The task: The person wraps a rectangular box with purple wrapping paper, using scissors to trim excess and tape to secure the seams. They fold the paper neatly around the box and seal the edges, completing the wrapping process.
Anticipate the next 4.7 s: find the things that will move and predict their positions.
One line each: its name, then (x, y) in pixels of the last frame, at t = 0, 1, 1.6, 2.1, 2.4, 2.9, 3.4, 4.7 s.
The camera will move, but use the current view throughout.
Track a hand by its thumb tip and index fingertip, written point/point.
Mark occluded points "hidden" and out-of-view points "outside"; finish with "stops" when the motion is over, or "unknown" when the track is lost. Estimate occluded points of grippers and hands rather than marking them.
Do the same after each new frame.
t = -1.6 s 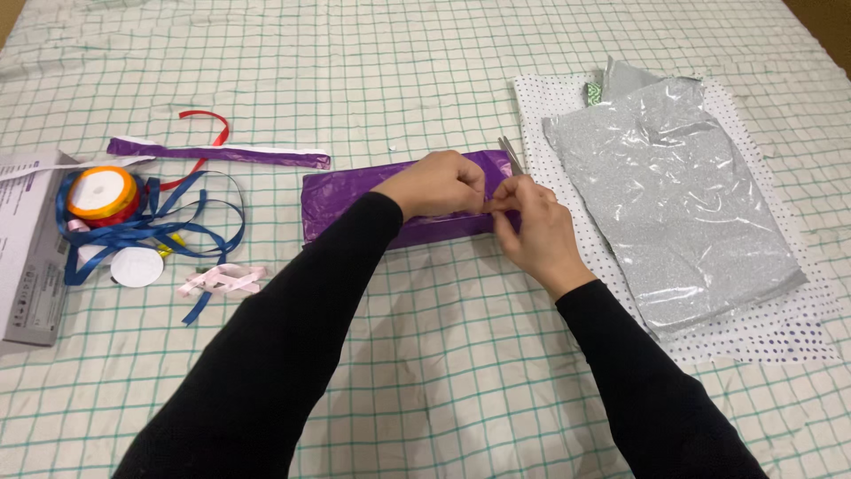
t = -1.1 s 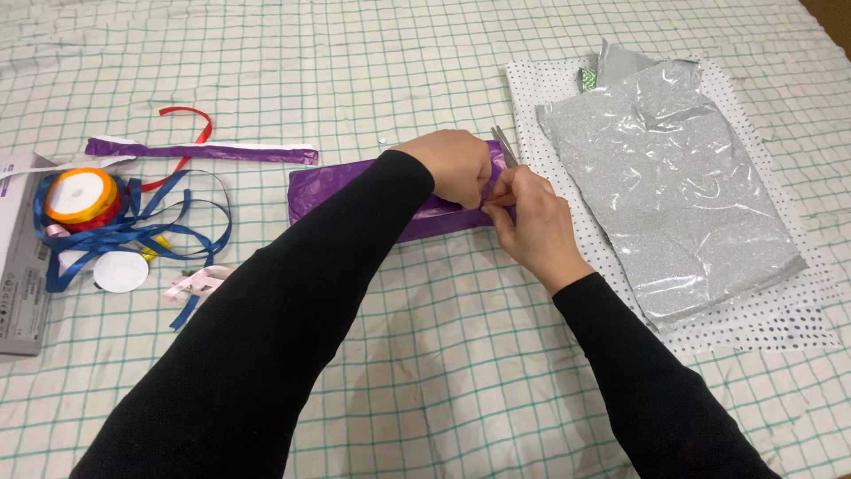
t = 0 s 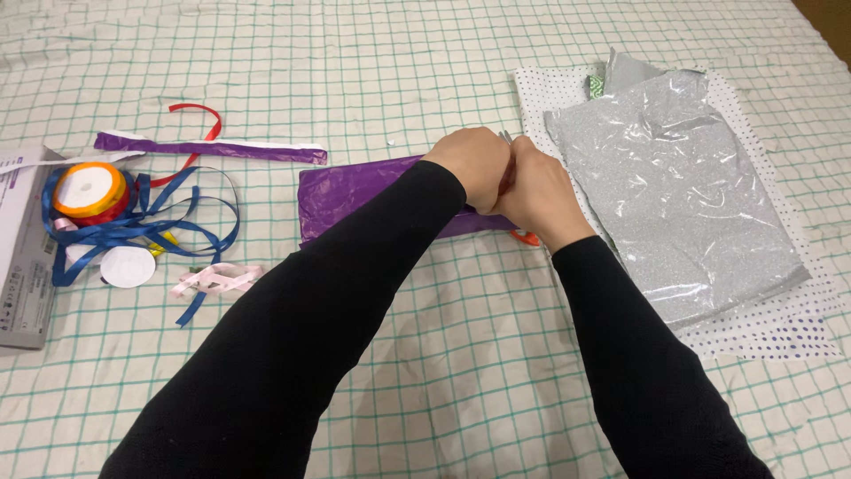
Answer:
orange-handled scissors: (528, 213) (528, 213) (528, 213) (542, 198) (541, 194) (569, 193) (594, 193) (549, 194)
left hand: (478, 204)/(482, 185) (469, 203)/(471, 179) (470, 193)/(470, 188) (469, 192)/(471, 185) (469, 190)/(469, 183) (462, 192)/(469, 179) (465, 187)/(466, 180) (471, 173)/(474, 163)
right hand: (485, 206)/(511, 171) (480, 206)/(505, 176) (511, 186)/(536, 179) (518, 235)/(555, 207) (525, 228)/(556, 199) (574, 213)/(599, 203) (611, 233)/(620, 186) (569, 230)/(574, 190)

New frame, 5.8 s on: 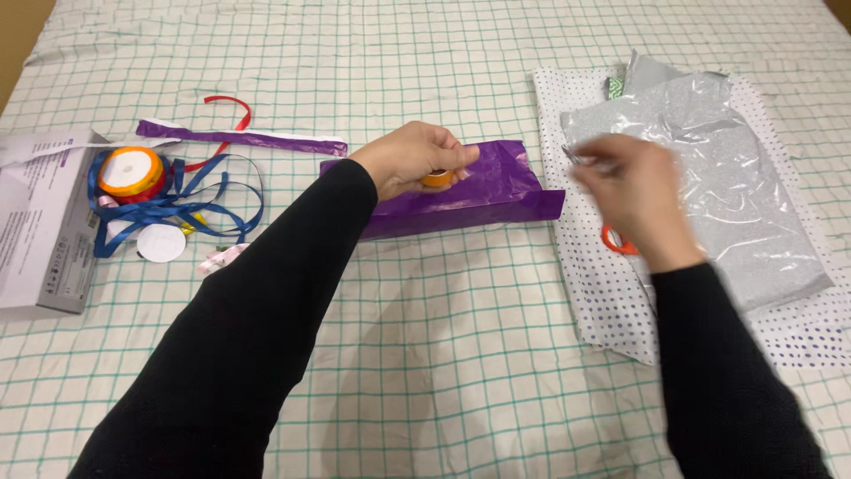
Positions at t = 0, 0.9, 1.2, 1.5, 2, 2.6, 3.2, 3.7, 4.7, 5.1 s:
orange-handled scissors: (606, 209) (606, 209) (606, 209) (606, 209) (606, 209) (606, 209) (606, 209) (606, 209) (542, 194) (499, 191)
small orange tape roll: (436, 177) (423, 172) (426, 169) (434, 172) (433, 173) (427, 164) (427, 161) (417, 157) stops
left hand: (480, 151)/(463, 167) (428, 189)/(436, 170) (432, 195)/(419, 187) (435, 204)/(429, 179) (434, 203)/(432, 180) (437, 197)/(434, 174) (430, 196)/(434, 170) (423, 192)/(433, 162) (421, 191)/(431, 147) (418, 192)/(433, 147)
right hand: (573, 173)/(577, 155) (446, 182)/(464, 173) (442, 198)/(459, 189) (437, 199)/(457, 198) (435, 199)/(459, 189) (439, 206)/(470, 169) (431, 201)/(468, 172) (609, 197)/(614, 196) (584, 230)/(607, 201) (547, 215)/(565, 192)

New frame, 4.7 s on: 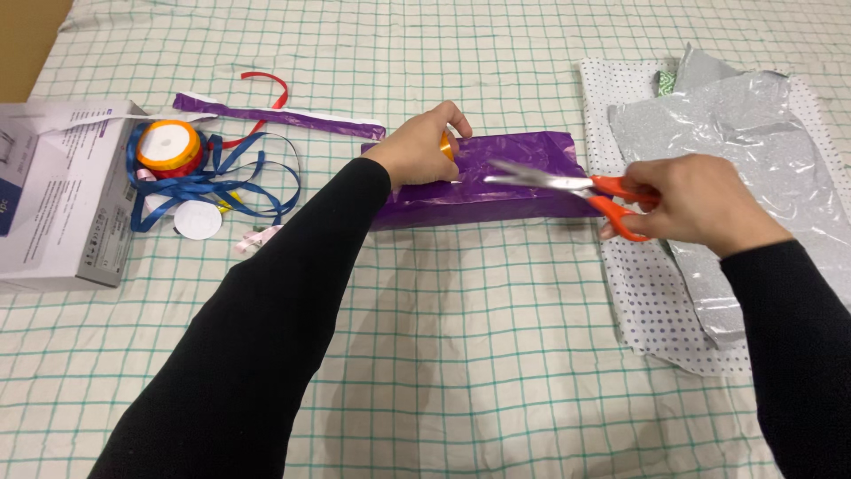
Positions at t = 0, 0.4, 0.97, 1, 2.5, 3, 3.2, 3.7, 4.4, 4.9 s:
orange-handled scissors: (585, 188) (541, 183) (535, 181) (534, 181) (617, 198) stops
small orange tape roll: (447, 149) (447, 149) (445, 145) (444, 145) (386, 157) (411, 178) (412, 177) (412, 175) (415, 170) (405, 156)
left hand: (453, 181)/(465, 138) (451, 182)/(468, 138) (449, 182)/(465, 138) (448, 182)/(465, 138) (399, 190)/(405, 135) (408, 213)/(426, 162) (409, 209)/(424, 160) (413, 208)/(423, 156) (414, 208)/(418, 161) (406, 189)/(412, 157)
right hand: (615, 227)/(640, 199) (578, 210)/(598, 188) (578, 202)/(575, 181) (578, 202)/(574, 182) (466, 149)/(483, 119) (431, 192)/(441, 184) (428, 191)/(443, 180) (428, 192)/(445, 179) (419, 215)/(439, 173) (418, 215)/(439, 172)

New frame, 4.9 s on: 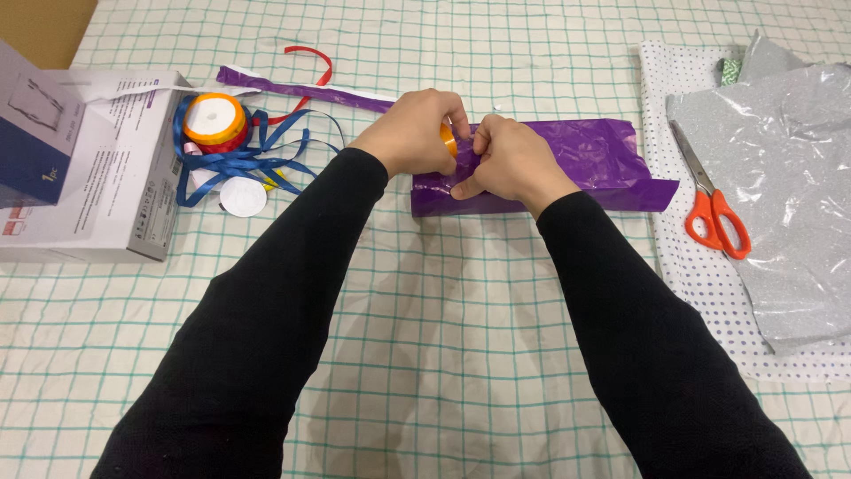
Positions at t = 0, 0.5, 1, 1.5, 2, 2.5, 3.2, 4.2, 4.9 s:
orange-handled scissors: (709, 194) (709, 194) (709, 194) (709, 194) (709, 194) (715, 200) (580, 187) (540, 172) (703, 204)
small orange tape roll: (448, 140) (456, 143) (448, 142) (445, 139) (440, 138) (436, 135) (435, 133) (437, 134) (425, 150)
left hand: (447, 175)/(456, 142) (457, 179)/(460, 149) (451, 187)/(456, 160) (449, 184)/(455, 155) (443, 174)/(455, 148) (439, 172)/(450, 135) (443, 167)/(453, 146) (445, 168)/(456, 143) (449, 185)/(432, 155)
right hand: (457, 202)/(482, 158) (450, 196)/(481, 158) (453, 188)/(484, 156) (448, 191)/(483, 159) (680, 201)/(690, 193) (692, 228)/(722, 217) (588, 230)/(597, 169) (575, 188)/(556, 148) (696, 230)/(729, 220)

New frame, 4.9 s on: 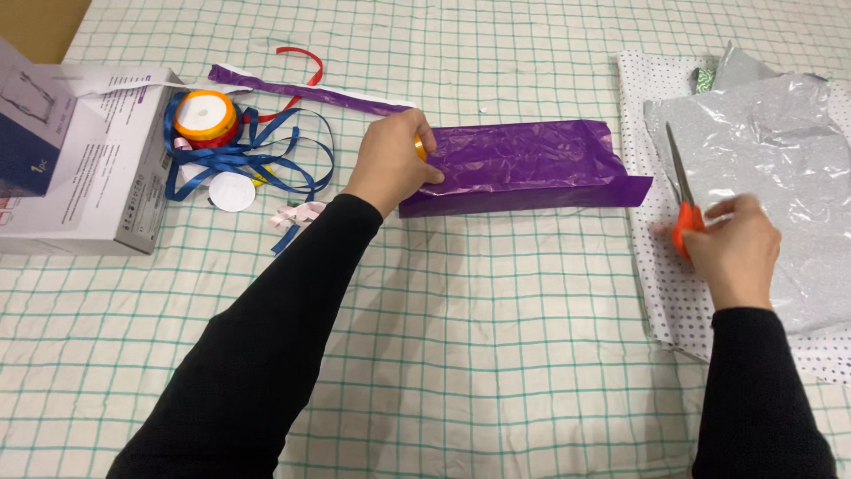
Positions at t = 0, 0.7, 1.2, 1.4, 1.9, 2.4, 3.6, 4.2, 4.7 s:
box wrapped in purple paper: (512, 166) (512, 166) (512, 166) (512, 166) (512, 166) (512, 166) (512, 184) (507, 195) (513, 162)
orange-handled scissors: (686, 202) (675, 229) (679, 223) stops
small orange tape roll: (419, 146) (375, 132) (370, 175) (365, 182) (359, 203) (376, 202) hidden hidden hidden
left hand: (442, 181)/(426, 151) (408, 145)/(386, 122) (392, 184)/(379, 179) (388, 182)/(367, 181) (376, 201)/(359, 204) (393, 207)/(360, 191) (464, 159)/(438, 168) (482, 159)/(460, 175) (473, 167)/(478, 142)
right hand: (681, 228)/(713, 219) (670, 240)/(697, 233) (455, 184)/(463, 182) (440, 185)/(444, 186) (449, 198)/(453, 199) (548, 166)/(551, 170) (552, 195)/(555, 200) (534, 188)/(548, 180) (544, 151)/(556, 125)

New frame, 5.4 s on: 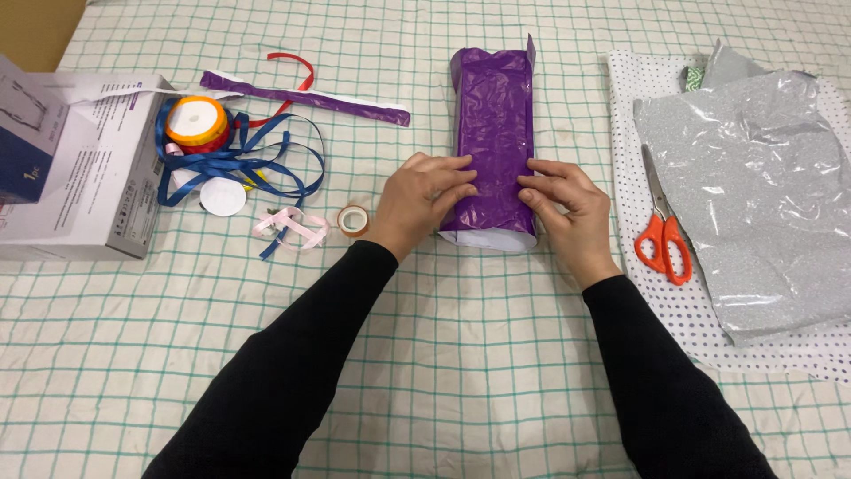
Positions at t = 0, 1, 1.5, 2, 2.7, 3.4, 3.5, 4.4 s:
box wrapped in purple paper: (493, 149) (496, 140) (496, 139) (493, 141) (487, 135) stops
left hand: (472, 191)/(472, 177) (482, 205)/(480, 180) (482, 208)/(480, 184) (489, 190)/(512, 160) (487, 186)/(508, 150) (492, 200)/(495, 157) (495, 201)/(488, 157) (466, 207)/(453, 215)
right hand: (522, 193)/(519, 180) (508, 205)/(521, 191) (506, 211)/(520, 195) (522, 200)/(536, 206) (535, 206)/(548, 219) (518, 190)/(523, 167) (499, 194)/(495, 161) (484, 202)/(487, 167)

